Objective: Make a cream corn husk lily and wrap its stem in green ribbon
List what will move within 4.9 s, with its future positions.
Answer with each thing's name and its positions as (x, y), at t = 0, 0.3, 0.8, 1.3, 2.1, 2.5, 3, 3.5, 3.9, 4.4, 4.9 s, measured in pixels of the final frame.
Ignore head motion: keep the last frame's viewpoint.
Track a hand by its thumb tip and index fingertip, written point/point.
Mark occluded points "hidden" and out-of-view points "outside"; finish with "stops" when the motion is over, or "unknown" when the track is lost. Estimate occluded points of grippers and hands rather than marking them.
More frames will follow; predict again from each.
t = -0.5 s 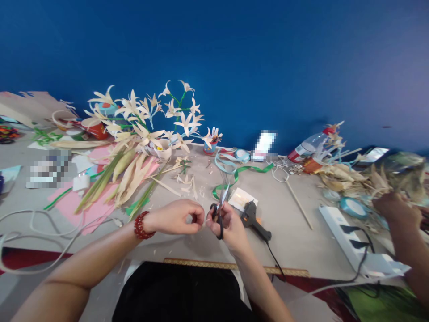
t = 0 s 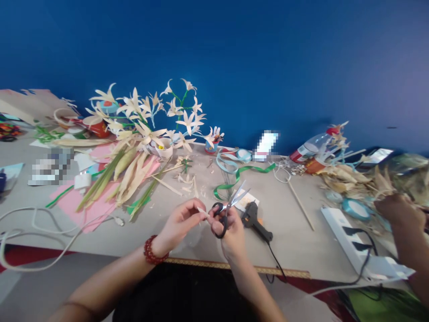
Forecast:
black-handled scissors: (225, 210) (214, 223) (209, 226) (212, 228) (214, 231) (215, 230) (220, 227) (224, 217) (209, 230) (209, 230) (217, 224)
small cream corn husk petal: (204, 213) (201, 204) (203, 203) (203, 204) (199, 202) (199, 201) (201, 206) (206, 218) (204, 210) stops
left hand: (205, 214)/(204, 217) (199, 205)/(198, 209) (201, 204)/(200, 208) (203, 204)/(200, 206) (204, 207)/(200, 209) (204, 206)/(201, 208) (206, 210)/(203, 211) (207, 212)/(202, 217) (202, 210)/(200, 215) stops
right hand: (208, 216)/(215, 211) (209, 231)/(211, 230) (205, 235)/(209, 234) (210, 238)/(213, 236) (212, 244)/(218, 240) (212, 244)/(219, 241) (213, 237)/(221, 236) (208, 223)/(215, 219) (205, 242)/(212, 238) (204, 242)/(213, 239) (211, 229)/(221, 233)

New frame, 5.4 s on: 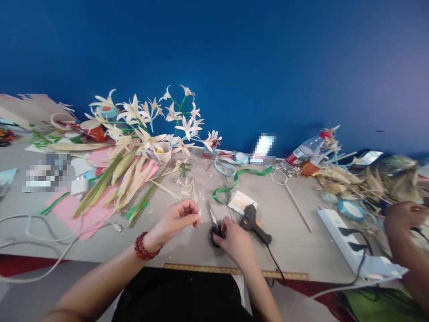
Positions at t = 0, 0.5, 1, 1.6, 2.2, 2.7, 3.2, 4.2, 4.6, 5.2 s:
black-handled scissors: (215, 228) (209, 238) stops
small cream corn husk petal: (199, 216) (197, 223) (198, 223) (203, 219) (202, 213) (205, 223) (211, 220) (203, 234) (204, 221) (200, 233)
long wooden stick: (298, 208) (298, 208) (298, 208) (298, 208) (251, 217) (207, 226) (208, 221) (204, 231) (208, 222) (204, 231)
left hand: (202, 215)/(197, 216) (200, 219)/(203, 214) (198, 215)/(197, 226) (198, 220)/(196, 223) (198, 213)/(195, 218) (205, 223)/(203, 229) (205, 221)/(203, 227) (199, 230)/(200, 237) (194, 220)/(194, 225) (193, 229)/(193, 233)
right hand: (218, 237)/(223, 233) (204, 220)/(201, 222) (208, 220)/(205, 222) (246, 208)/(243, 202) unknown

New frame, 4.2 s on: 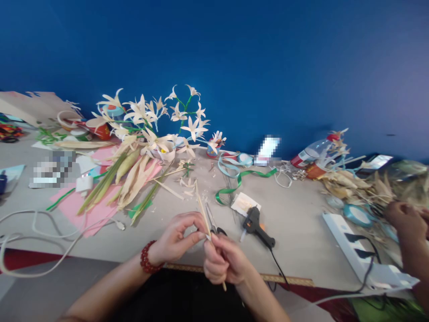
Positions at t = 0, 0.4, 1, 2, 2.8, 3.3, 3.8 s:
small cream corn husk petal: (207, 236) (208, 222) (204, 235) (199, 218) (191, 217) (197, 211) (203, 218)
long wooden stick: (209, 233) (213, 224) (208, 234) (246, 222) (242, 224) (213, 201) (210, 201)
left hand: (204, 232)/(203, 239) (198, 222)/(198, 226) (197, 231)/(196, 234) (193, 219)/(192, 224) (186, 218)/(184, 223) (193, 212)/(190, 217) (199, 219)/(201, 218)
right hand: (215, 235)/(224, 262) (216, 224)/(213, 241) (216, 235)/(226, 258) (238, 225)/(241, 253) (242, 218)/(237, 236) (218, 210)/(215, 200) (210, 220)/(205, 220)

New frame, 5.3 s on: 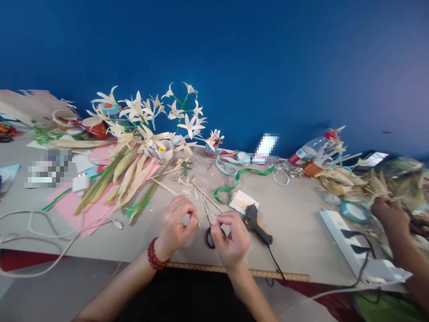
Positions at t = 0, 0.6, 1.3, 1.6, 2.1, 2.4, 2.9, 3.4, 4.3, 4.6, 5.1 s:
small cream corn husk petal: (199, 223) (203, 220) (195, 213) (205, 216) (201, 222) (204, 215) (199, 221) stops
left hand: (193, 213)/(195, 218) (196, 213)/(199, 218) (194, 213)/(198, 215) (201, 217)/(206, 220) (197, 218)/(200, 224) (197, 218)/(199, 222) stops
right hand: (216, 219)/(215, 223) (213, 219)/(212, 224) (216, 220)/(214, 223) (212, 220)/(211, 219) (217, 218)/(213, 221) (214, 219)/(212, 214) (220, 215)/(216, 213) (223, 213)/(220, 215) (215, 216)/(212, 218) (210, 218)/(209, 218) (216, 224)/(207, 211)

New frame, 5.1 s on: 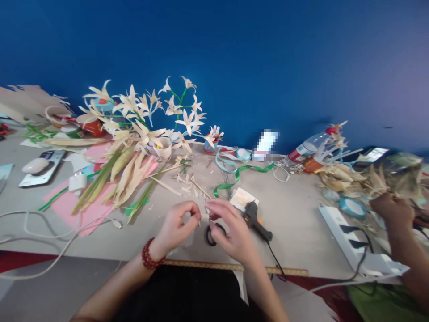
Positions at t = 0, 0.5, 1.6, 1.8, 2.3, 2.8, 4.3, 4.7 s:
left hand: (198, 214)/(196, 222) (201, 218)/(201, 222) (198, 222)/(205, 224) (198, 221)/(205, 223) (201, 218)/(205, 219) (199, 217)/(203, 219) (179, 187)/(180, 190) (182, 181)/(187, 181)
right hand: (217, 223)/(207, 210) (211, 218)/(206, 216) (210, 225)/(206, 224) (209, 224)/(205, 225) (212, 218)/(211, 221) (211, 218)/(210, 220) (214, 211)/(212, 212) (217, 215)/(214, 217)

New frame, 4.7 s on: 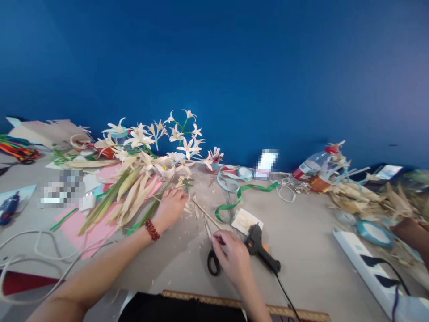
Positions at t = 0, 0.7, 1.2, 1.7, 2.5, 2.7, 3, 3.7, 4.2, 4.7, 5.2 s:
long green corn husk leaf: (145, 216) (145, 216) (141, 210) (123, 220) (112, 240) (144, 233) (173, 234) (197, 226) (198, 227) (113, 225) (148, 211)
thin green corn husk strip: hidden hidden hidden hidden hidden hidden hidden hidden hidden (252, 236) (222, 247)
left hand: (182, 201)/(187, 201) (143, 213)/(145, 214) (147, 214)/(147, 215) (127, 226)/(125, 231) (138, 258)/(139, 261) (153, 253)/(153, 255) (176, 240)/(171, 250) (190, 240)/(185, 248) (192, 242)/(186, 251) (132, 243)/(132, 248) (150, 221)/(150, 216)
right hand: (216, 239)/(214, 242) (200, 244)/(197, 248) (200, 247)/(198, 253) (187, 253)/(185, 259) (145, 262)/(147, 257) (156, 257)/(158, 257) (183, 246)/(182, 254) (199, 242)/(199, 247) (201, 241)/(199, 248) (260, 227)/(260, 229) (231, 230)/(231, 238)

